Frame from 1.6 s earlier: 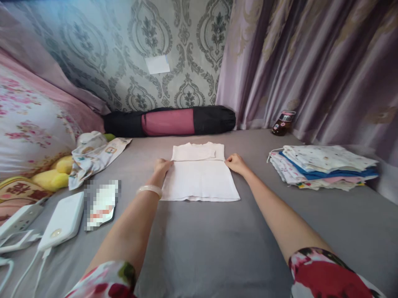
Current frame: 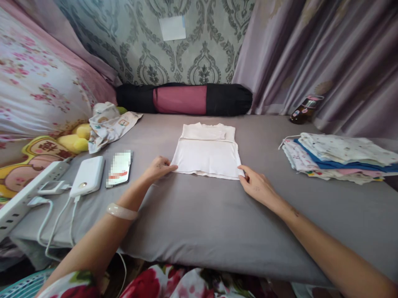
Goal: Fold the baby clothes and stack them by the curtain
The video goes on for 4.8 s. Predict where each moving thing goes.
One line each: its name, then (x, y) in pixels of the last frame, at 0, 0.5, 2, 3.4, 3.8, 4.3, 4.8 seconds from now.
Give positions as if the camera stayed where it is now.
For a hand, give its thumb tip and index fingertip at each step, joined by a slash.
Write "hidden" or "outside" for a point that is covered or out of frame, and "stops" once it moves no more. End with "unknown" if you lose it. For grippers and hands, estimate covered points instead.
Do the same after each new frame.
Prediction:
left hand: (178, 166)/(170, 170) (179, 166)/(179, 166) (170, 177)/(174, 177) (185, 133)/(185, 134) (185, 133)/(185, 135) (185, 133)/(183, 135) (206, 141)/(206, 137)
right hand: (242, 176)/(237, 169) (242, 176)/(239, 173) (257, 185)/(243, 184) (239, 137)/(239, 138) (239, 138)/(239, 139) (239, 137)/(242, 137) (210, 140)/(207, 135)

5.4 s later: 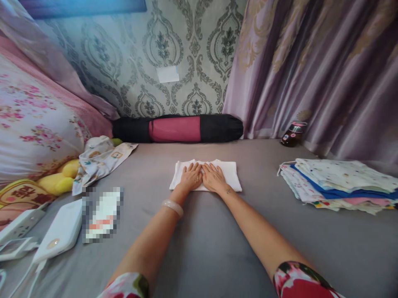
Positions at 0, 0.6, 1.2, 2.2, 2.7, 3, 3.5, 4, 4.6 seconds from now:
left hand: (200, 173)/(202, 166) (199, 171)/(195, 166) (189, 171)/(183, 167) (191, 171)/(186, 167) (192, 170)/(188, 166) (198, 172)/(194, 167) (199, 173)/(194, 168) (207, 176)/(203, 169) (203, 177)/(200, 170)
right hand: (204, 174)/(202, 165) (209, 172)/(211, 165) (222, 171)/(228, 165) (218, 171)/(223, 165) (218, 170)/(222, 164) (214, 172)/(217, 165) (214, 173)/(217, 166) (210, 175)/(211, 168) (209, 174)/(210, 167)

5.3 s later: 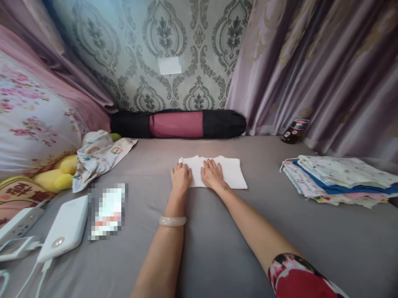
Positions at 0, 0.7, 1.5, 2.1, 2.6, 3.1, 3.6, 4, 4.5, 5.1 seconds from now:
left hand: (189, 170)/(189, 167) (178, 168)/(179, 165) (171, 166)/(173, 166) (172, 166)/(174, 166) (174, 164)/(177, 162) (188, 169)/(191, 167) (194, 169)/(196, 167) (194, 169)/(196, 167) stops
right hand: (203, 168)/(204, 161) (193, 167)/(196, 161) (185, 168)/(188, 161) (180, 167)/(182, 160) (180, 168)/(181, 161) (190, 168)/(191, 162) (198, 167)/(199, 161) (199, 169)/(199, 162) (212, 169)/(214, 162) (221, 168)/(224, 161)

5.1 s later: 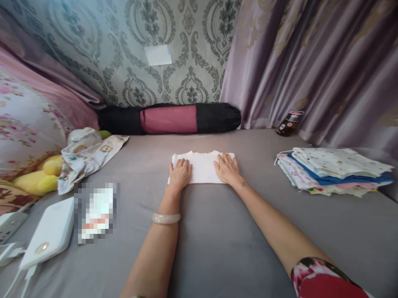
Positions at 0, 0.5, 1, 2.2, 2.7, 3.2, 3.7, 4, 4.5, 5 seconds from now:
white baby shirt: (203, 167) (203, 167) (203, 167) (205, 168) (205, 165) (209, 143) (208, 167) (207, 174) stops
right hand: (215, 163)/(218, 156) (216, 163)/(220, 157) (221, 163)/(226, 156) (228, 158)/(225, 152) (229, 153)/(227, 149) (238, 138)/(234, 135) (243, 171)/(237, 171) (245, 184)/(237, 185) (213, 169)/(209, 161) (207, 169)/(204, 161)

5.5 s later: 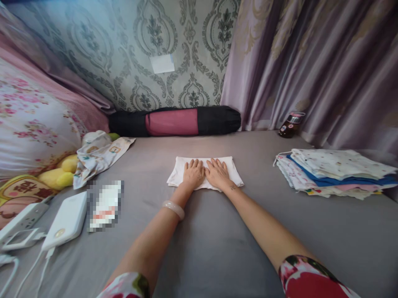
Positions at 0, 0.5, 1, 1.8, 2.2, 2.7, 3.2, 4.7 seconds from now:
left hand: (203, 168)/(203, 163) (193, 165)/(189, 162) (188, 164)/(184, 161) (190, 164)/(189, 160) (192, 166)/(189, 162) (198, 166)/(194, 162) (199, 168)/(195, 162) (175, 167)/(174, 162)
right hand: (207, 168)/(207, 161) (216, 165)/(220, 159) (221, 164)/(226, 159) (219, 164)/(221, 158) unknown

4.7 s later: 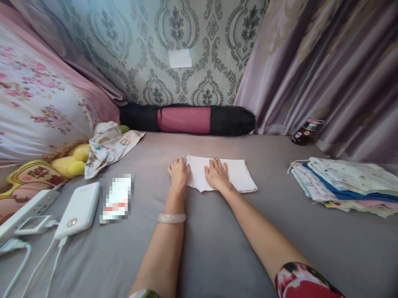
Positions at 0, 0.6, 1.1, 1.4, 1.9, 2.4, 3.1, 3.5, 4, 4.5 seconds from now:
left hand: (187, 166)/(185, 161) (180, 165)/(179, 162) (180, 165)/(179, 164) (177, 166)/(179, 163) (175, 167)/(178, 163) (176, 167)/(177, 162) (193, 167)/(196, 161) (197, 167)/(199, 163) (207, 169)/(207, 165) (206, 169)/(206, 165)
right hand: (206, 167)/(210, 161) (197, 167)/(200, 160) (196, 167)/(199, 160) (190, 166)/(193, 159) (186, 165)/(188, 158) (182, 171)/(184, 164) (197, 168)/(198, 161) (204, 167)/(204, 160) (211, 169)/(211, 162) (218, 168)/(219, 162)

